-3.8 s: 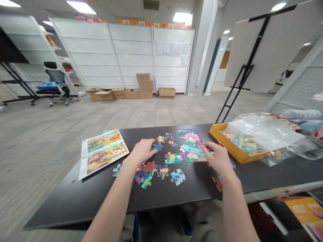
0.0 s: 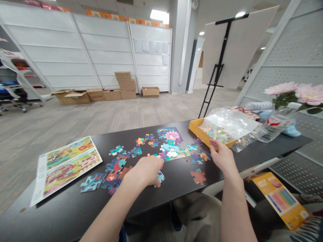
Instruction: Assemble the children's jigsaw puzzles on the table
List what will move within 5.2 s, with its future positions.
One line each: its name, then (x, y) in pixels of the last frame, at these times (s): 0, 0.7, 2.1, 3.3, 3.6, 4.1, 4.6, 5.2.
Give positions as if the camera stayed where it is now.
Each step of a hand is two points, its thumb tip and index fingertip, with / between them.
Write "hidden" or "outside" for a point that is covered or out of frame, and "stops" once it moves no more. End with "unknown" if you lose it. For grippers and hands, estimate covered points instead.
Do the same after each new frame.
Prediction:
teal green jigsaw piece: (192, 148) (192, 148) (192, 148) (194, 147) (195, 146) (195, 143) (186, 142) (168, 151)
left hand: (157, 187)/(161, 172) (154, 187)/(160, 171) (153, 184)/(161, 172) (154, 185)/(160, 171) (154, 184)/(161, 171) (154, 184)/(161, 171) (154, 185)/(161, 171) (156, 164)/(157, 154)
right hand: (211, 146)/(208, 142) (209, 151)/(206, 146) (195, 148)/(198, 147) (198, 148)/(197, 144) (197, 149)/(199, 146) (197, 142)/(199, 141) (186, 139)/(182, 138) (169, 148)/(166, 145)

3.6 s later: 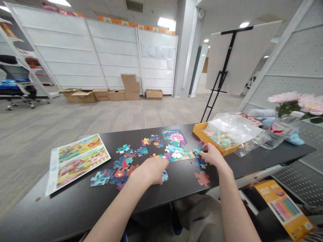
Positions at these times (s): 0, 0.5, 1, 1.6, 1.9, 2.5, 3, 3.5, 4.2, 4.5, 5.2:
teal green jigsaw piece: (198, 149) (199, 146) (190, 145) (173, 152) (164, 155) (115, 141) (104, 153) stops
red and teal jigsaw piece: (127, 161) (127, 161) (127, 161) (127, 161) (127, 161) (127, 161) (127, 161) (127, 161) (121, 156) (92, 162) hidden
left hand: (159, 183)/(166, 171) (159, 183)/(166, 171) (160, 183)/(166, 171) (162, 164)/(162, 154) (162, 158)/(163, 151) (113, 141)/(114, 136) (101, 151)/(103, 148) (122, 162)/(120, 159) (118, 163)/(122, 152) (89, 169)/(91, 159) (119, 167)/(119, 160)
right hand: (201, 152)/(202, 149) (201, 145)/(203, 144) (190, 141)/(187, 140) (175, 149)/(172, 146) (165, 153)/(163, 149) (173, 148)/(172, 146) (176, 150)/(174, 148) (175, 151)/(174, 150) stops

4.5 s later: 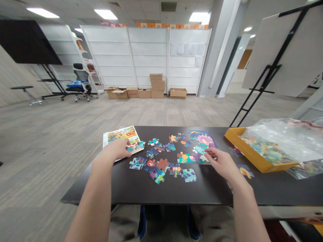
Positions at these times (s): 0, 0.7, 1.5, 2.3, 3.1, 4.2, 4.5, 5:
red and teal jigsaw piece: (131, 148) hidden hidden (125, 153) stops
dark blue patterned jigsaw piece: (160, 148) (160, 148) (174, 146) (194, 154) (194, 155) (188, 148) stops
left hand: (128, 154)/(129, 146) (151, 157)/(150, 151) (168, 152)/(173, 141) (186, 158)/(196, 147) (190, 156)/(196, 148) (188, 141)/(188, 144) (188, 147)/(188, 145) (187, 158)/(190, 146)
right hand: (206, 153)/(204, 153) (207, 154)/(205, 154) (219, 147)/(218, 148) (200, 153)/(200, 152) (198, 153)/(197, 153) (194, 154)/(194, 151) (194, 154)/(195, 151) (194, 154)/(196, 154)

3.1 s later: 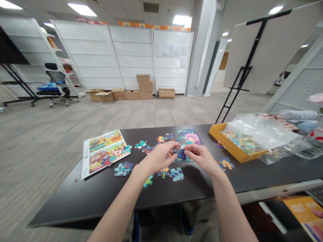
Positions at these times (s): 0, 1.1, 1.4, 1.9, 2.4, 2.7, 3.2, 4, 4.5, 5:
dark blue patterned jigsaw piece: (180, 154) (175, 148) (175, 148) (175, 149) (173, 146) (167, 139) (172, 130) (164, 129) (170, 130) (164, 130)
left hand: (176, 155)/(181, 147) (173, 141)/(175, 144) (174, 147)/(174, 145) (174, 158)/(176, 146) (171, 153)/(175, 143) (163, 142)/(166, 135) (170, 132)/(173, 129) (162, 132)/(163, 130) (167, 133)/(169, 133) (160, 132)/(162, 131)
right hand: (183, 152)/(183, 151) (180, 153)/(180, 150) (180, 153)/(181, 150) (180, 153)/(183, 152) (182, 154)/(183, 153) (184, 154)/(184, 154) (186, 152)/(186, 154) (191, 152)/(190, 155) stops

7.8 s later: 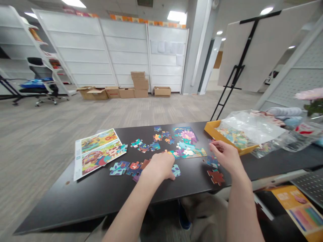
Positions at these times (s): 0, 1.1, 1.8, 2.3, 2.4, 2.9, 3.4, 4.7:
light blue leaf-patterned jigsaw piece: (175, 171) (172, 176) stops
dark purple jigsaw piece: (207, 160) (207, 160) (207, 160) (207, 160) (207, 160) (207, 160) (207, 160) (211, 148)
left hand: (174, 180)/(171, 170) (172, 184)/(171, 172) (167, 185)/(168, 172) (168, 185)/(169, 173) (168, 184)/(169, 173) (168, 184)/(169, 174) (168, 184)/(168, 173) (170, 184)/(170, 172)
right hand: (210, 145)/(209, 147) (224, 142)/(223, 144) (228, 143)/(227, 145) (229, 143)/(227, 144) (230, 142)/(229, 143) (228, 151)/(228, 153) (224, 156)/(224, 154) (207, 147)/(210, 145)

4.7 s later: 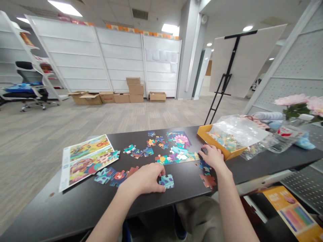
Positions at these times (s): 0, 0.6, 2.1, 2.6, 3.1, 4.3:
dark purple jigsaw piece: (204, 151) (205, 149) (133, 148) (119, 162) (122, 169) hidden
green and yellow jigsaw piece: hidden hidden (129, 188) (129, 188) (129, 188) (162, 162)
left hand: (163, 190)/(163, 178) (162, 190)/(163, 178) (131, 148)/(135, 146) (117, 160)/(120, 158) (119, 175)/(122, 172) (161, 168)/(162, 159)
right hand: (200, 151)/(202, 148) (205, 151)/(205, 145) (172, 158)/(173, 155) (178, 156)/(178, 154) (180, 155)/(180, 154) (164, 165)/(160, 158)

